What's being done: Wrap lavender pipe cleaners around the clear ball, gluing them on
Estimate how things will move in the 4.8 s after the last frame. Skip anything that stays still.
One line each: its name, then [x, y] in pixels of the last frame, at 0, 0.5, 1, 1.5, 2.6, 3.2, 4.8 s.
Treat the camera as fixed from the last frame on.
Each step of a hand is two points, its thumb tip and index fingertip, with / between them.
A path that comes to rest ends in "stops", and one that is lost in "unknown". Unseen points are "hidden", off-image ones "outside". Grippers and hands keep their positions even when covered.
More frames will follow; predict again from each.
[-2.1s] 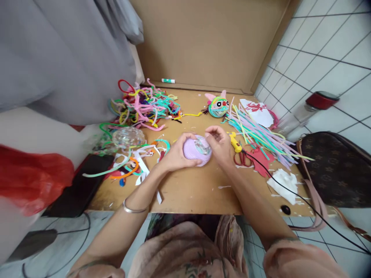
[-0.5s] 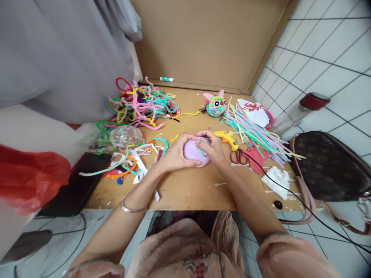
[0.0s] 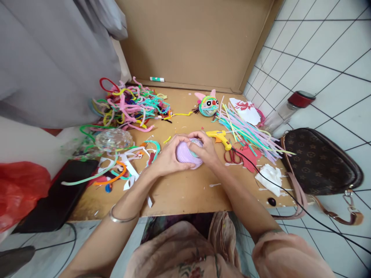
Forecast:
right hand: [188, 145]/[189, 139] [189, 144]/[190, 139] [189, 144]/[191, 138] [189, 143]/[192, 136] [192, 144]/[193, 134] [194, 135]/[194, 134] [244, 117]/[247, 112]

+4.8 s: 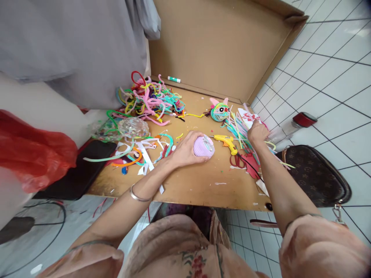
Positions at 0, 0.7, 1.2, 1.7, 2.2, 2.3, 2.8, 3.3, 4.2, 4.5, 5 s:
ball wrapped in lavender pipe cleaners: [203, 148] [201, 146] [200, 145] [199, 144] [199, 144] [199, 144] [189, 133] [194, 139] stops
yellow hot glue gun: [227, 142] [227, 142] [227, 142] [227, 142] [227, 142] [227, 142] [227, 142] [225, 140] [222, 128] stops
lavender pipe cleaner: [259, 130] [266, 121] [249, 160] [231, 170] [222, 179] [224, 181] [213, 176] stops
left hand: [206, 159]/[204, 138] [205, 156]/[202, 136] [204, 156]/[201, 136] [204, 156]/[201, 136] [203, 154]/[201, 135] [203, 154]/[201, 135] [194, 140]/[185, 124] [199, 147]/[193, 130] [200, 149]/[196, 131] stops
right hand: [251, 127]/[254, 123] [241, 113]/[227, 111] [226, 146]/[217, 147] [210, 145]/[205, 142] [206, 148]/[200, 145] [206, 149]/[201, 145] [212, 144]/[205, 136] [221, 144]/[231, 143] [219, 136]/[226, 130] stops

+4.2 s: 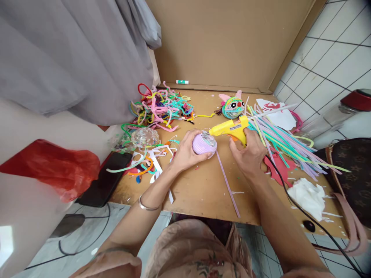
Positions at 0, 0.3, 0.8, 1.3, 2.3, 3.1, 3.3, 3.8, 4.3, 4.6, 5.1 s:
yellow hot glue gun: [233, 128] [231, 129] [231, 129] [232, 129] [233, 128] [257, 131] [261, 134] [262, 139] stops
lavender pipe cleaner: [227, 181] [227, 181] [227, 181] [227, 181] [227, 181] [227, 181] [227, 181] [227, 181] [218, 175] [202, 155] [247, 180]
right hand: [231, 138]/[239, 129] [230, 139]/[237, 130] [231, 139]/[236, 131] [232, 139]/[236, 131] [232, 139]/[236, 131] [251, 137]/[261, 135] [255, 139]/[263, 140] [232, 142]/[227, 141] [217, 156]/[216, 158] [229, 145]/[224, 146] [230, 157]/[218, 141]

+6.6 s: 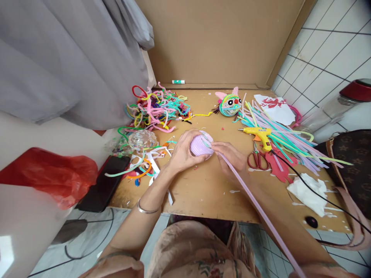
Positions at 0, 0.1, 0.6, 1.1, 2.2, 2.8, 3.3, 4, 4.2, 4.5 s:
lavender pipe cleaner: [246, 189] [249, 189] [249, 189] [250, 190] [253, 185] [245, 197] [244, 193] [249, 190] [254, 188] [252, 190]
left hand: [208, 156]/[203, 135] [208, 156]/[203, 135] [208, 156]/[204, 136] [208, 156]/[204, 136] [206, 157]/[203, 136] [207, 161]/[203, 135] [204, 152]/[203, 136] [203, 145]/[202, 135] stops
right hand: [219, 154]/[209, 150] [218, 154]/[208, 151] [218, 153]/[208, 151] [217, 154]/[206, 151] [210, 152]/[205, 154] [207, 151]/[203, 152] stops

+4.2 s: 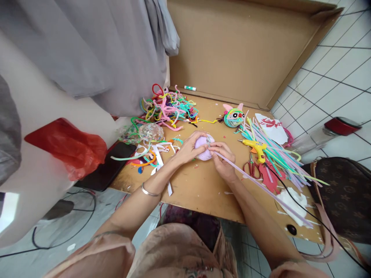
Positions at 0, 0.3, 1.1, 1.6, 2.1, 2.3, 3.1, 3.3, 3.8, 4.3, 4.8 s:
lavender pipe cleaner: [252, 179] [250, 180] [241, 189] [239, 190] [236, 190] [247, 181] [248, 184] [252, 184] [249, 185] [241, 180] [233, 180]
right hand: [212, 151]/[207, 151] [210, 152]/[209, 150] [209, 149]/[205, 139] [209, 149]/[204, 140] [209, 148]/[208, 139] [208, 148]/[209, 141] [209, 149]/[208, 140] [208, 148]/[207, 137] [208, 148]/[207, 138] [218, 154]/[217, 139] [251, 150]/[262, 151]

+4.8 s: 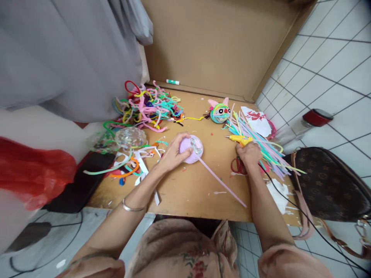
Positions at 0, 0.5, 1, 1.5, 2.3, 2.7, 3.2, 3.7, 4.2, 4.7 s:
yellow hot glue gun: [243, 141] [247, 136] [244, 136] [218, 137] [217, 138] [217, 138] [223, 137] [235, 136] [253, 139] [258, 141]
lavender pipe cleaner: hidden [255, 120] [225, 150] stops
right hand: [238, 145]/[248, 146] [241, 140]/[254, 138] [237, 140]/[245, 138] [213, 143]/[221, 142] [214, 143]/[220, 142] [213, 143]/[219, 142] [217, 142]/[223, 143] [228, 139]/[235, 142] [247, 143]/[256, 143] [258, 147]/[261, 145]

